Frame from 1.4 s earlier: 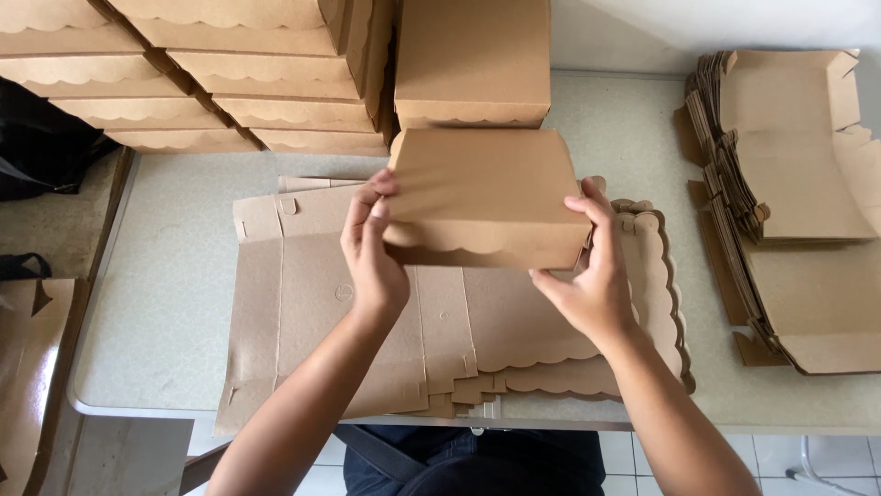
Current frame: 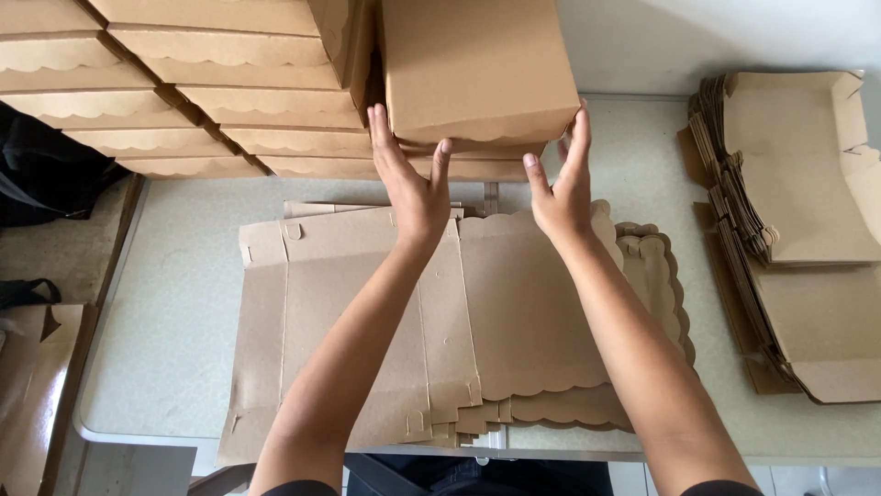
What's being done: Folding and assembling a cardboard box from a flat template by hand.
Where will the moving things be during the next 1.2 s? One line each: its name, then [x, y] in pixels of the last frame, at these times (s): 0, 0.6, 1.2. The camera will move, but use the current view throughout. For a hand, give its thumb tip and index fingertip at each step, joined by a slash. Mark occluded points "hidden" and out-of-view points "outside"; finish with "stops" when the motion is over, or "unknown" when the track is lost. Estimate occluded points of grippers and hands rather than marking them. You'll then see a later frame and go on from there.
assembled brown cardboard box with scalloped lid: [478, 74] [479, 55] [479, 55]
left hand: [448, 139]/[377, 106] [445, 154]/[389, 138] [500, 160]/[426, 130]
right hand: [530, 153]/[583, 106] [521, 150]/[553, 118] [519, 159]/[530, 128]

